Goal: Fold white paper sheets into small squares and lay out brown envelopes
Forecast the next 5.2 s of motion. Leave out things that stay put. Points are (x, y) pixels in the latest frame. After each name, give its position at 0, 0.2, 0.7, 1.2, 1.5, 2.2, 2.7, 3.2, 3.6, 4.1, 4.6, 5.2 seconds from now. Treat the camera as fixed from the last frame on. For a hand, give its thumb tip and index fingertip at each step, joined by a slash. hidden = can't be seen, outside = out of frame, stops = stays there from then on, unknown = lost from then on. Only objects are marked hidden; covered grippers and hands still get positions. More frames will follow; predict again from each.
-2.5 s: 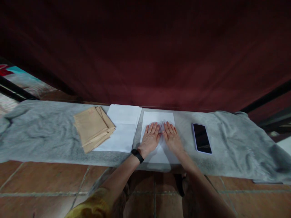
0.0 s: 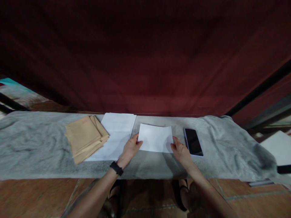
right hand: (173, 145)/(172, 138) (173, 145)/(173, 137) (173, 146)/(171, 140) (152, 143)/(153, 135) (153, 142)/(155, 134) (163, 143)/(170, 134) (154, 139)/(155, 132) (157, 139)/(161, 131) (164, 141)/(169, 133) (155, 149)/(157, 138) (162, 149)/(166, 138) (158, 141)/(158, 133)

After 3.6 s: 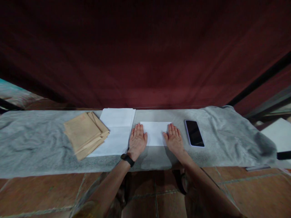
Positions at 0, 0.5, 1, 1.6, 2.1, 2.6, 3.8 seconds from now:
left hand: (145, 134)/(141, 126) (154, 143)/(154, 132) (148, 141)/(145, 132) (156, 136)/(154, 128) (152, 133)/(151, 125) (147, 133)/(143, 125) (149, 137)/(144, 129)
right hand: (165, 134)/(170, 126) (156, 142)/(157, 131) (163, 142)/(167, 131) (158, 134)/(158, 126) (157, 132)/(158, 124) (162, 132)/(167, 124) (161, 141)/(164, 130)

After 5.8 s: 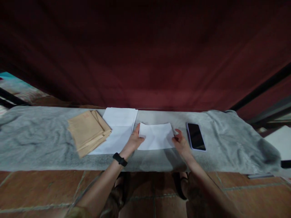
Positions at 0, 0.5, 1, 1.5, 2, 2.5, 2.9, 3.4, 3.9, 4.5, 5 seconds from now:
left hand: (144, 138)/(141, 124) (153, 141)/(154, 131) (155, 140)/(157, 131) (150, 137)/(148, 127) (147, 137)/(144, 127) (159, 146)/(160, 134) (154, 143)/(152, 133) (148, 141)/(145, 132) (158, 139)/(158, 129) (154, 136)/(153, 127) (148, 137)/(147, 127)
right hand: (173, 138)/(174, 130) (172, 139)/(171, 133) (156, 136)/(155, 129) (157, 135)/(160, 127) (164, 137)/(169, 129) (158, 141)/(158, 131) (161, 144)/(163, 133) (167, 142)/(173, 133) (157, 135)/(157, 128) (157, 135)/(159, 127) (163, 136)/(167, 128)

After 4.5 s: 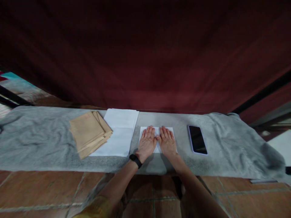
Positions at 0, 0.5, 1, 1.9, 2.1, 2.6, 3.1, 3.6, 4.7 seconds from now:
left hand: (155, 138)/(154, 129) (149, 139)/(148, 129) (148, 139)/(147, 129) (154, 145)/(150, 134) (158, 145)/(154, 135) (161, 149)/(161, 137) (156, 142)/(158, 137) (154, 138)/(153, 129) (153, 139)/(148, 129)
right hand: (158, 137)/(160, 129) (164, 138)/(168, 130) (169, 142)/(175, 132) (167, 148)/(172, 137) (170, 145)/(173, 136) (158, 139)/(157, 133) (157, 136)/(156, 130) (157, 137)/(158, 129) (169, 142)/(174, 132)

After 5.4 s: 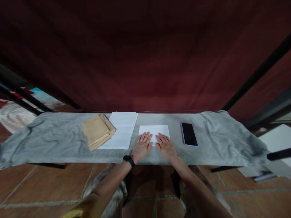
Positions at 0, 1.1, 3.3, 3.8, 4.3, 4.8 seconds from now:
left hand: (151, 144)/(152, 136) (165, 157)/(162, 144) (154, 139)/(149, 130) (154, 140)/(149, 130) (154, 140)/(149, 131) (155, 139)/(155, 131)
right hand: (157, 144)/(156, 137) (153, 135)/(153, 130) unknown

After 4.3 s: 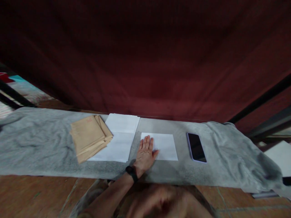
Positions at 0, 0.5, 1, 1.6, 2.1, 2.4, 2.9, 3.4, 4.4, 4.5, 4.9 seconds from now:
left hand: (157, 151)/(152, 140) (159, 150)/(159, 141) (161, 154)/(157, 142) (164, 157)/(162, 146) (159, 151)/(158, 140) (154, 149)/(149, 139) (160, 153)/(156, 140) (164, 158)/(164, 144) (167, 161)/(166, 147) (166, 160)/(165, 147) (156, 150)/(154, 140)

